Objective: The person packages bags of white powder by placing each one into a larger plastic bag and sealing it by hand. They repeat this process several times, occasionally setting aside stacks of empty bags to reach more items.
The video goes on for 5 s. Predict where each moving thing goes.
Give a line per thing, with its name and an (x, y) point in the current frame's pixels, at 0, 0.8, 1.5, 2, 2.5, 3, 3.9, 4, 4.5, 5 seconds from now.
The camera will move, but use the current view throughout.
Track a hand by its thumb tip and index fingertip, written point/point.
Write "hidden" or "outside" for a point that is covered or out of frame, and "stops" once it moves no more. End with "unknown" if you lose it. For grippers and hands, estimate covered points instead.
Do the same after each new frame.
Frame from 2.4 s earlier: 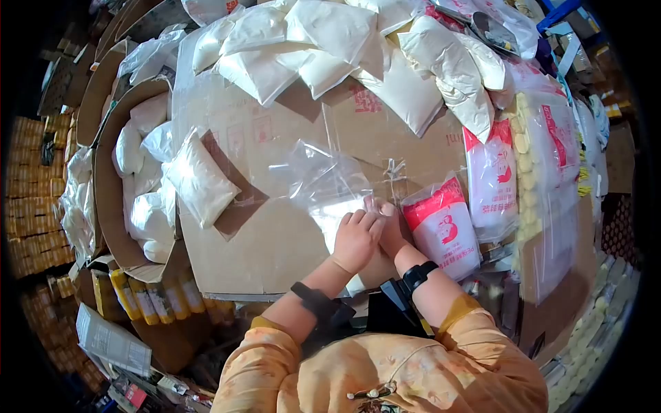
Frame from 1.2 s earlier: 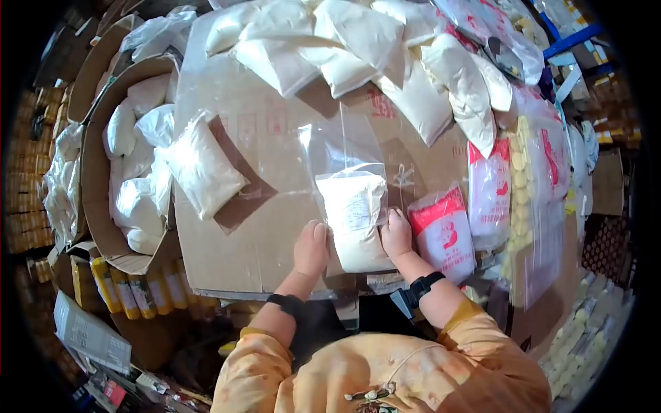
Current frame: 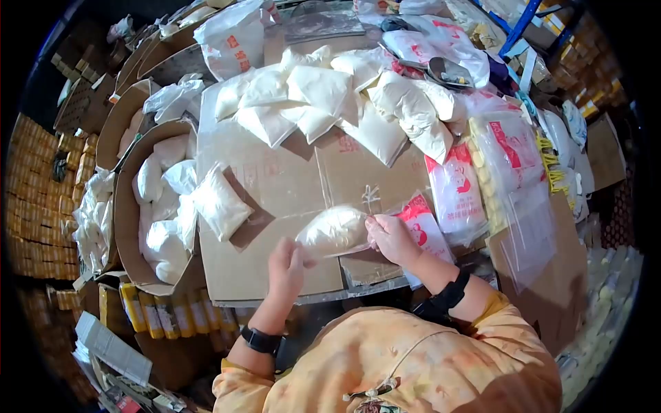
bag of white powder: (334, 230) (311, 244) (317, 251) (321, 252) (326, 254) (330, 254) (328, 251) (331, 250) (331, 249) (329, 245)
clear zip bag: (334, 235) (311, 248) (319, 250) (323, 253) (327, 256) (332, 256) (330, 253) (333, 252) (334, 252) (331, 244)
left hand: (301, 249)/(303, 251) (317, 276)/(317, 260) (294, 262)/(295, 259) (284, 265)/(284, 265) (279, 257)/(280, 252) (302, 262)/(304, 255) (280, 265)/(277, 267) (296, 272)/(288, 250) (319, 259)/(320, 249) (305, 253)/(306, 249)
right hand: (368, 222)/(372, 236) (339, 265)/(342, 264) (348, 243)/(347, 239) (368, 243)/(369, 241) (374, 252)/(377, 252) (365, 255)/(364, 255) (390, 241)/(393, 237) (378, 259)/(373, 229) (351, 252)/(346, 243) (354, 240)/(351, 238)

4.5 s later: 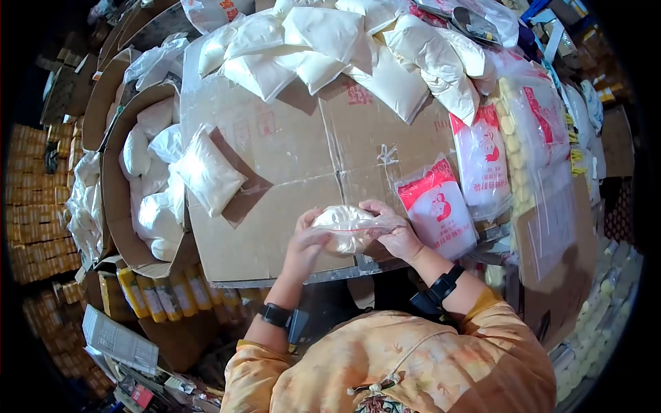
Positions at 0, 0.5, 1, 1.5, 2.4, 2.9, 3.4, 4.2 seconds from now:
bag of white powder: (344, 227) (343, 223) (333, 224) (338, 223) (344, 222) (344, 221) (355, 218) (328, 219)
clear zip bag: (347, 231) (345, 223) (330, 225) (310, 226) (343, 217) (346, 219) (359, 218) (330, 219)
left hand: (329, 240)/(330, 228) (312, 234)/(313, 230) (300, 233)/(302, 231) (300, 233)/(302, 233) (305, 228)/(306, 226) (318, 237)/(318, 228) (342, 234)/(338, 233) (321, 252)/(316, 228)
right hand: (368, 231)/(362, 221) (373, 218)/(369, 215) (341, 227)/(330, 200) (307, 233)/(314, 226) (367, 209)/(372, 205) (383, 213)/(380, 194) (387, 209)/(383, 208) (333, 231)/(323, 207)

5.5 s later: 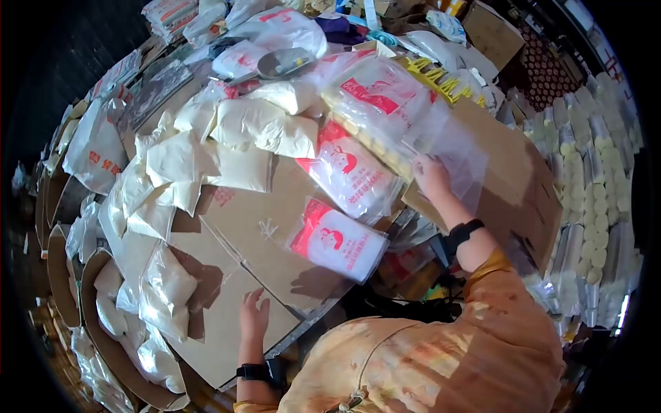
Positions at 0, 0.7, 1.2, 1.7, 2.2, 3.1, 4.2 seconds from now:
bag of white powder: (174, 159) (174, 159) (174, 159) (174, 159) (174, 159) (176, 160) (268, 260)
clear zip bag: (446, 155) (304, 209) (255, 306) (253, 308) (274, 298) (214, 343) (210, 327)
left hand: (266, 302)/(262, 291) (313, 272)/(314, 257) (259, 309)/(264, 307) (267, 305)/(274, 306) (274, 304)/(285, 310) (203, 380)/(205, 386) (186, 353)/(186, 359)
right hand: (415, 166)/(416, 163) (350, 230)/(350, 226) (272, 309)/(255, 303) (278, 310)/(266, 308) (284, 311)/(286, 309) (203, 173)/(207, 182) (265, 231)/(270, 236)

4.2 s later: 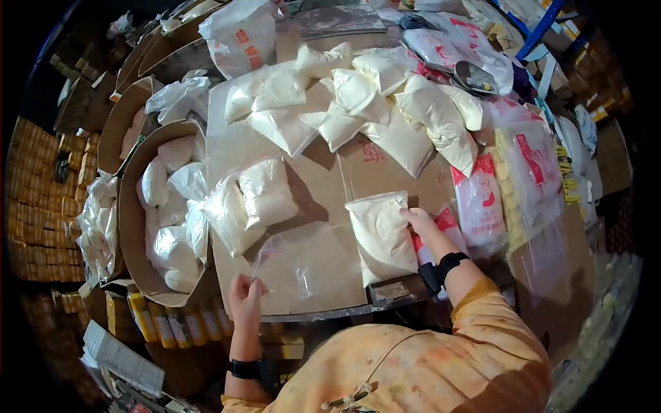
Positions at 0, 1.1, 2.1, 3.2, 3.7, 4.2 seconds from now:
bag of white powder: (383, 235) (399, 275) (357, 256) (357, 270) (353, 274) (359, 292)
clear zip bag: (307, 268) (351, 245) (337, 223) (361, 240) (365, 246) (358, 270)
left hand: (257, 280)/(254, 286) (344, 263)/(339, 262) (387, 254)/(387, 245) (339, 271)/(338, 266) (339, 268)/(337, 263) (350, 280)/(357, 273)
right hand: (400, 210)/(396, 216) (405, 277)/(400, 270) (370, 255)/(371, 251) (377, 259)/(375, 251) (381, 263)/(377, 257) (374, 257)/(372, 259)

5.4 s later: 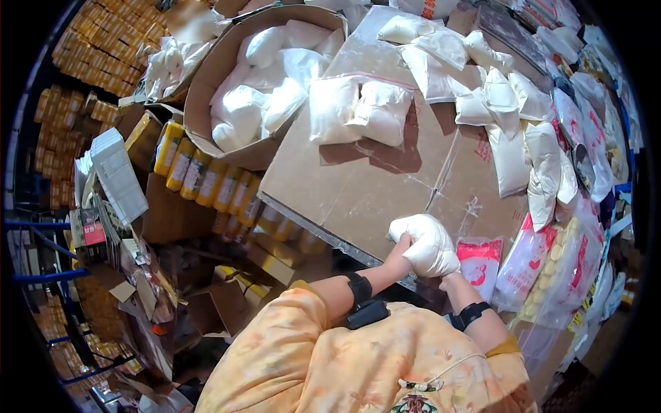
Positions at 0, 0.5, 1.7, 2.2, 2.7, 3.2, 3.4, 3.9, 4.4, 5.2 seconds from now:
bag of white powder: (427, 244) (450, 243) (463, 225) (455, 222) (454, 247) (455, 243) (450, 247) (446, 242) (445, 238) (440, 235)
clear zip bag: (427, 246) (449, 250) (465, 224) (458, 220) (456, 251) (455, 245) (451, 251) (445, 247) (445, 243) (440, 235)
left hand: (418, 243)/(415, 241) (415, 237)/(407, 237) (427, 239)/(442, 228) (434, 239)/(439, 234) (421, 257)/(424, 256) (419, 235)/(419, 232) (411, 254)/(411, 246) (427, 257)/(443, 229) (424, 236)/(432, 234) (412, 219)/(410, 223)
right hand: (435, 240)/(434, 237) (481, 250)/(477, 252) (496, 238)/(503, 226) (488, 206)/(492, 208) (490, 255)/(493, 254) (487, 264)/(487, 265) (481, 271)/(482, 266) (454, 263)/(460, 238) (464, 255)/(464, 251) (468, 246)/(468, 239)

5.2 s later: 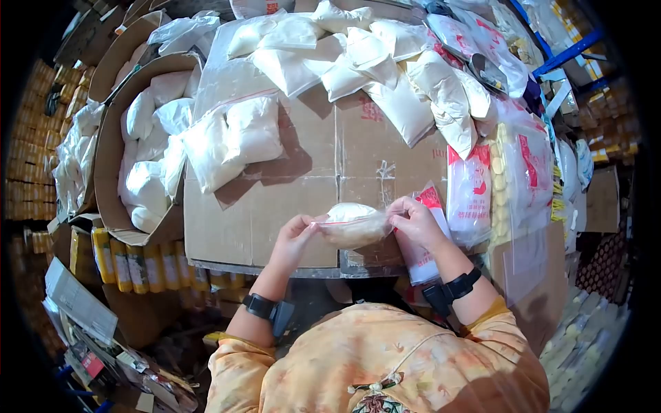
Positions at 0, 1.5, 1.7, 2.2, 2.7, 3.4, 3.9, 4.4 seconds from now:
bag of white powder: (353, 224) (362, 225) (372, 228) (377, 226) (351, 225) (245, 181) (253, 125) (256, 128)
clear zip bag: (353, 224) (368, 222) (372, 229) (381, 227) (352, 228) (242, 170) (251, 120) (253, 124)
left hand: (316, 224)/(316, 229) (314, 233)/(312, 234) (342, 235)/(344, 224) (366, 232)/(365, 228) (306, 252)/(301, 250) (235, 196)/(231, 176) (220, 149)/(220, 132) (224, 172)/(214, 151)
right hand: (389, 218)/(388, 211) (421, 206)/(419, 204) (402, 218)/(397, 213) (406, 224)/(403, 222) (411, 219)/(409, 219) (259, 185)/(263, 165) (317, 221)/(317, 211) (516, 246)/(519, 244)

